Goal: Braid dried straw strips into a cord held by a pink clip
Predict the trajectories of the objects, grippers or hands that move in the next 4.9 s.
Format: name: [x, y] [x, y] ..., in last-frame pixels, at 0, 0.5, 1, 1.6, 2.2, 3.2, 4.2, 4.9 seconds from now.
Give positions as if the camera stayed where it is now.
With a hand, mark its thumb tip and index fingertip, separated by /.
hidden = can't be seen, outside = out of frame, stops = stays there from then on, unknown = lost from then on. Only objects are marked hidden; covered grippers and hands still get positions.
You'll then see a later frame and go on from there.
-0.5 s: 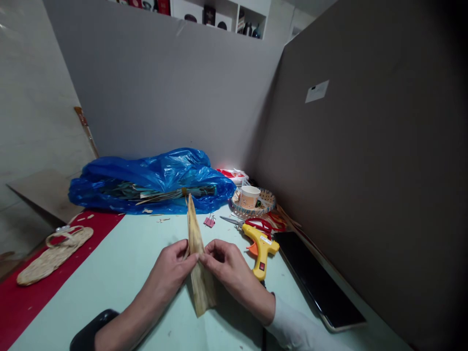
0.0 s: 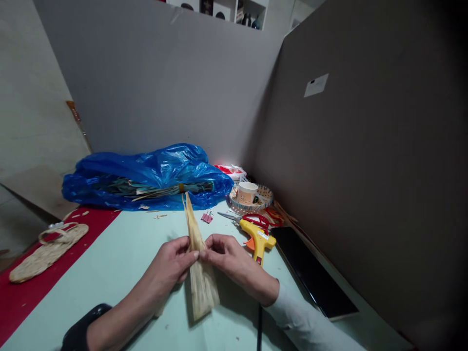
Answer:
pair of dried straw strips: [199, 261] [195, 256] [200, 252] [205, 234] [183, 240] [185, 249] [172, 270] [181, 274]
left hand: [206, 252]/[204, 252] [201, 255]/[203, 244] [206, 247]/[203, 244] [201, 240]/[196, 236] [181, 223]/[179, 232] [186, 224]/[185, 235] [191, 229]/[195, 233] [207, 240]/[201, 237]
right hand: [196, 255]/[207, 257] [205, 251]/[208, 250] [199, 247]/[203, 249] [213, 245]/[218, 254] [206, 247]/[206, 261] [200, 261]/[192, 269] [198, 255]/[196, 269] [202, 244]/[197, 241]

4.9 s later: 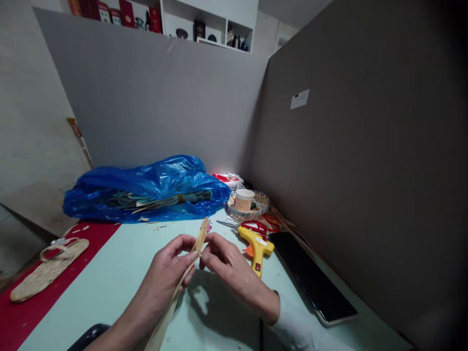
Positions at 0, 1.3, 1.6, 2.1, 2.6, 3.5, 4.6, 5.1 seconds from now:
pair of dried straw strips: [181, 283] [192, 283] [195, 281] [210, 277] [213, 283] [189, 256] [185, 253] [185, 249]
left hand: [206, 248]/[200, 245] [206, 253]/[203, 260] [204, 257]/[202, 264] [200, 253]/[199, 268] [205, 245]/[197, 266] [195, 246]/[193, 259] [193, 235]/[189, 243] [195, 231]/[190, 241]
right hand: [201, 252]/[196, 250] [207, 246]/[209, 254] [205, 245]/[207, 255] [202, 245]/[204, 254] [196, 259]/[193, 265] [193, 274]/[189, 285] [206, 225]/[207, 219] [203, 229]/[206, 224]

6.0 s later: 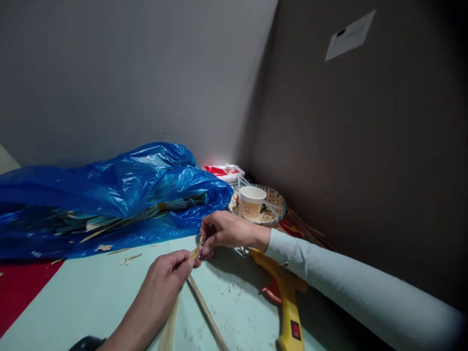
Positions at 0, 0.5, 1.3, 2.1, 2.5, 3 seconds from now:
pair of dried straw strips: [187, 283] [188, 287] [187, 288] [189, 293] [182, 302] outside
left hand: [199, 258]/[199, 271] [200, 256]/[199, 266] [197, 258]/[197, 270] [201, 262]/[201, 276] [199, 268]/[195, 283] [175, 283]/[181, 284]

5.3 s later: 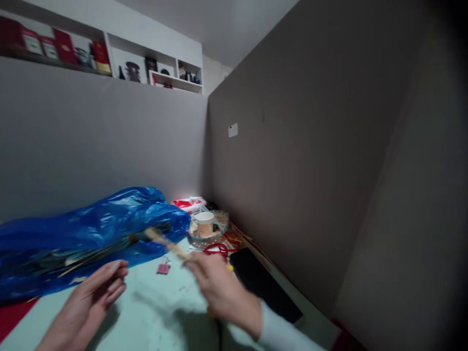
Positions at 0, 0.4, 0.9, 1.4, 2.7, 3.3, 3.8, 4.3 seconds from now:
pair of dried straw strips: [179, 253] [234, 228] hidden hidden [260, 239] stops
single dried straw strip: hidden hidden hidden hidden [106, 235] [104, 226] [71, 207] [96, 248]
blue plastic bag: [95, 239] [95, 239] [84, 243] [82, 247] [80, 241] stops
left hand: [131, 263]/[131, 264] [132, 264]/[134, 272] [111, 237]/[124, 229] [120, 230]/[127, 220] [99, 234]/[95, 234] [93, 226]/[92, 229] [50, 193]/[51, 198] [106, 197]/[100, 199]
right hand: [192, 264]/[188, 272] [224, 237]/[220, 236] [146, 228]/[139, 231] [153, 212]/[150, 214] [137, 224]/[139, 226] [124, 235]/[128, 232] [127, 234]/[128, 234] [95, 219]/[90, 232]

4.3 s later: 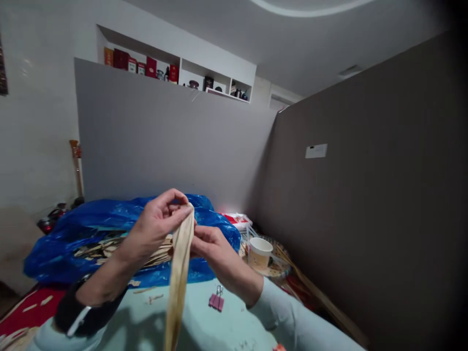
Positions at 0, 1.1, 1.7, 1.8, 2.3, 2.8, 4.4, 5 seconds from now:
single dried straw strip: [180, 268] outside outside outside outside outside [161, 283] [152, 325]
blue plastic bag: [132, 239] [132, 239] [132, 239] [132, 239] [132, 239] [132, 239] [143, 235] [137, 237]
left hand: [193, 206]/[184, 205] [234, 338]/[228, 335] outside/[233, 348] outside outside outside [174, 241]/[170, 236] [185, 262]/[186, 269]
right hand: [185, 231]/[171, 242] outside outside outside outside outside [185, 231]/[181, 232] [206, 246]/[196, 243]

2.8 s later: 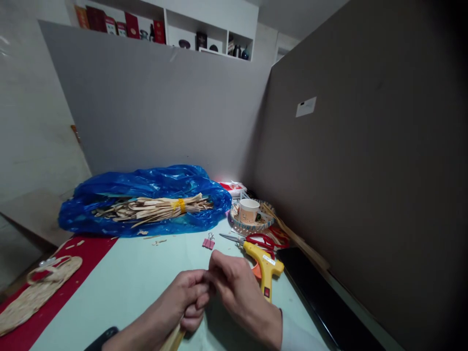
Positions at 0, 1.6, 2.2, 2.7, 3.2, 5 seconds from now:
single dried straw strip: [180, 330] [168, 237] [160, 258] [167, 277] [165, 290] hidden
left hand: [219, 285]/[212, 292] [176, 206]/[172, 203] [183, 218]/[185, 224] [195, 233]/[192, 244] [201, 241]/[201, 253] unknown
right hand: [213, 276]/[217, 284] [182, 197]/[180, 198] [200, 206]/[191, 204] [210, 238]/[207, 241] [214, 241]/[215, 241] [209, 241]/[222, 230]

